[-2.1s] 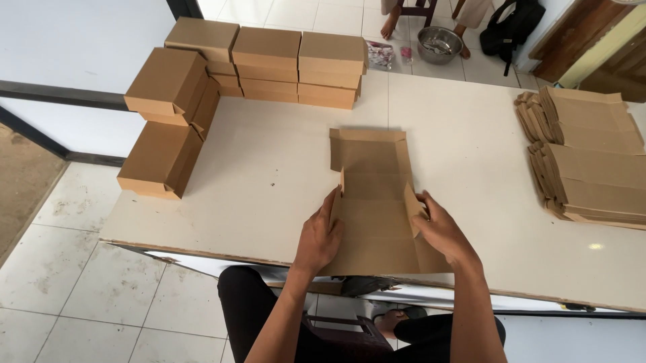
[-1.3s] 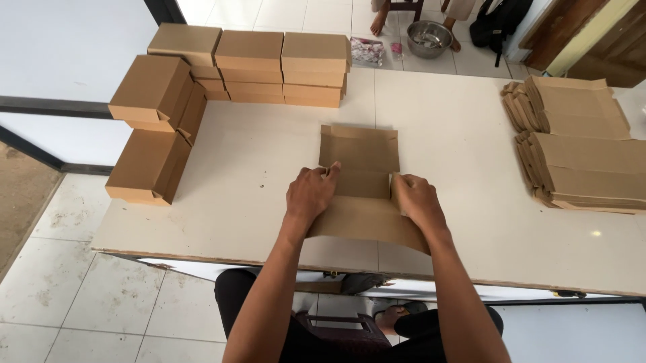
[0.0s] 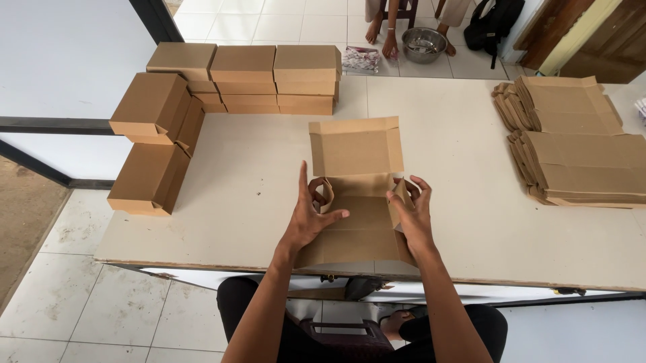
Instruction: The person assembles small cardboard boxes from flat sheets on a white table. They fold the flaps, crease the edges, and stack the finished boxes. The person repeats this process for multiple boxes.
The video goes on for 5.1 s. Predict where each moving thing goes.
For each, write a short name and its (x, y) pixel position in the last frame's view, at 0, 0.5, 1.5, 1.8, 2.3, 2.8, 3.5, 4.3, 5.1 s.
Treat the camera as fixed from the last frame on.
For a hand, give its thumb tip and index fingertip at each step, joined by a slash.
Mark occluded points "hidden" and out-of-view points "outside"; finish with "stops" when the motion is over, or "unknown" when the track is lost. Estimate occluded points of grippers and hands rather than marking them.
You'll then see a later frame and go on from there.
brown cardboard box: (359, 200) (358, 203) (376, 180) (378, 163) stops
left hand: (348, 213)/(302, 166) (330, 191)/(329, 184) (361, 168)/(354, 143) (364, 150)/(358, 122) (362, 158)/(353, 127) (357, 149)/(353, 126) (351, 150)/(356, 127) (360, 151)/(352, 126) (358, 152)/(355, 124)
right hand: (388, 193)/(412, 177) (387, 201)/(393, 181) (408, 171)/(401, 144) (401, 156)/(401, 132) (400, 160)/(402, 133) (402, 166)/(402, 136) (405, 153)/(400, 135) (400, 163)/(402, 135) (405, 161)/(408, 137)

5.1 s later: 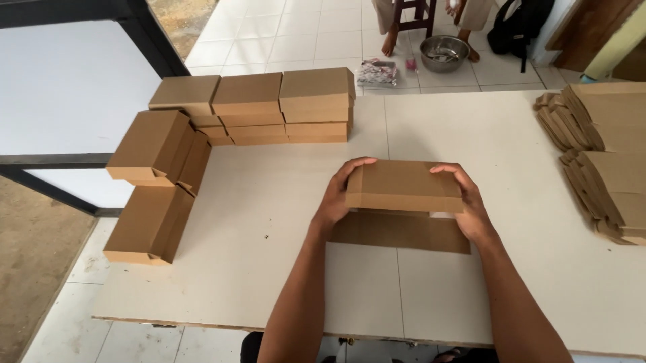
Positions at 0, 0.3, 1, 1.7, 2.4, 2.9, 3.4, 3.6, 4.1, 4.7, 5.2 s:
brown cardboard box: (404, 200) (398, 198) (398, 198) (398, 198) (402, 194) (402, 192) (399, 186) (400, 185) (401, 185) (395, 183) (389, 174)
left hand: (376, 191)/(371, 157) (357, 182)/(366, 149) (380, 212)/(364, 152) (336, 201)/(332, 207) (335, 174)/(352, 187) (350, 214)/(352, 173) (352, 177)/(351, 167) (350, 171)/(353, 168) (372, 221)/(362, 175) (385, 197)/(345, 152) (412, 218)/(369, 172)
right hand: (434, 197)/(436, 168) (449, 184)/(433, 169) (438, 182)/(438, 168) (435, 185)/(435, 171) (433, 184)/(434, 169) (437, 176)/(429, 164) (445, 199)/(430, 164) (429, 202)/(430, 161) (438, 176)/(432, 161) (431, 181)/(425, 168) (427, 183)/(425, 167)

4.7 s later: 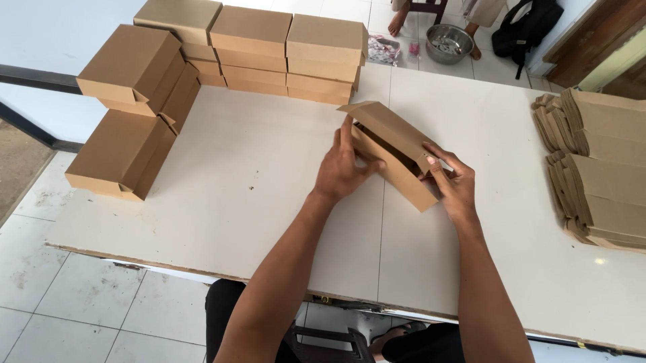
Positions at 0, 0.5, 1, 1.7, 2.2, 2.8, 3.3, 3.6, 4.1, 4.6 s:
brown cardboard box: (394, 153) (390, 143) (385, 138) (398, 143) (402, 140) stops
left hand: (381, 166)/(349, 112) (405, 191)/(370, 138) (400, 182)/(367, 126) (349, 149)/(352, 123) (366, 146)/(367, 125) (366, 150)/(365, 124) (362, 145)/(361, 123) (362, 149)/(357, 109) (362, 140)/(358, 119) (361, 140)/(363, 139)
right hand: (430, 157)/(426, 144) (425, 158)/(426, 143) (425, 166)/(421, 148) (433, 157)/(438, 139) (445, 156)/(444, 137) (451, 155)/(439, 134) (432, 156)/(439, 133) stops

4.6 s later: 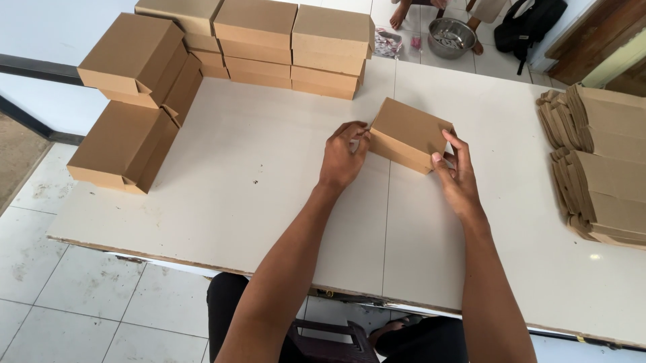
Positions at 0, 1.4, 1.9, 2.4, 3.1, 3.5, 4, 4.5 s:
brown cardboard box: (409, 134) (402, 146) (404, 155) (403, 153) (350, 153) (85, 129) (88, 120) (93, 119)
left hand: (367, 135)/(369, 134) (373, 155)/(393, 130) (375, 180)/(387, 135) (383, 182)/(393, 151) (341, 192)/(346, 162) (117, 180)/(78, 152) (101, 157)/(71, 133) (112, 160)/(24, 127)
right hand: (434, 154)/(443, 131) (424, 176)/(431, 140) (428, 185)/(430, 147) (438, 180)/(436, 155) (472, 154)/(456, 140) (457, 154)/(444, 149) (453, 157)/(443, 155) (453, 160)/(443, 156)

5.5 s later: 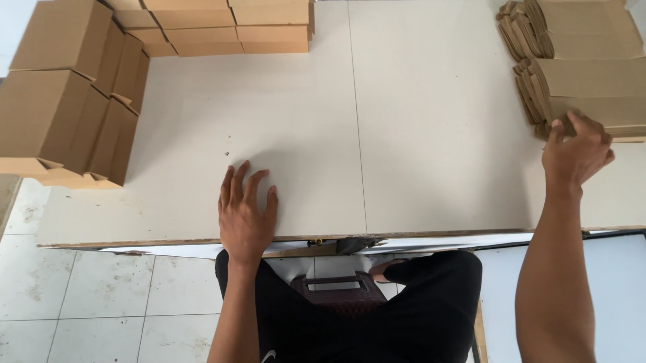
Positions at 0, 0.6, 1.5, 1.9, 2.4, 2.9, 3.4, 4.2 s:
flat cardboard box sheet: (598, 96) (583, 88) (365, 159) (361, 145) (353, 142) (353, 147) (354, 150) (350, 142)
left hand: (271, 188)/(265, 173) (265, 191)/(263, 177) (298, 189)/(299, 169) (360, 168)/(355, 140) (356, 166)/(347, 136) (351, 162)/(349, 138) (360, 171)/(362, 144) (360, 169)/(362, 143)
right hand: (558, 126)/(569, 115) (548, 97)/(542, 98) (370, 193)/(361, 167) (369, 168)/(357, 147) (409, 165)/(433, 150) (360, 174)/(361, 150) (367, 186)/(378, 153) (384, 236)/(396, 199)

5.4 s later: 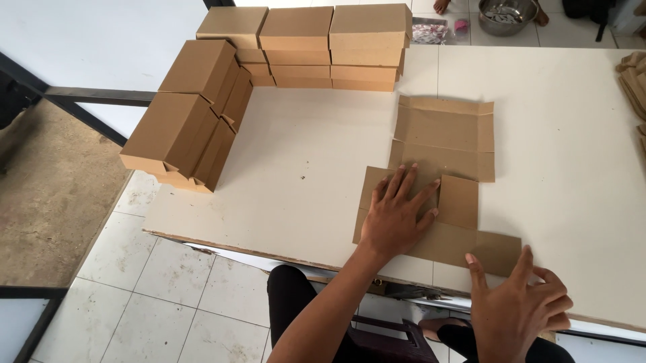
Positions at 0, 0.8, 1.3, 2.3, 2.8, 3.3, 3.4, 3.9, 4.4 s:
left hand: (434, 210)/(435, 182) (445, 224)/(439, 186) (443, 223)/(438, 185) (435, 215)/(437, 186) stops
right hand: (467, 258)/(527, 249) (465, 249)/(515, 242) (494, 246)/(521, 219) (419, 301)/(443, 264) (427, 261)/(442, 227) (415, 306)/(440, 266) (418, 307)/(441, 266) (426, 253)/(427, 227) (480, 178)/(493, 173)

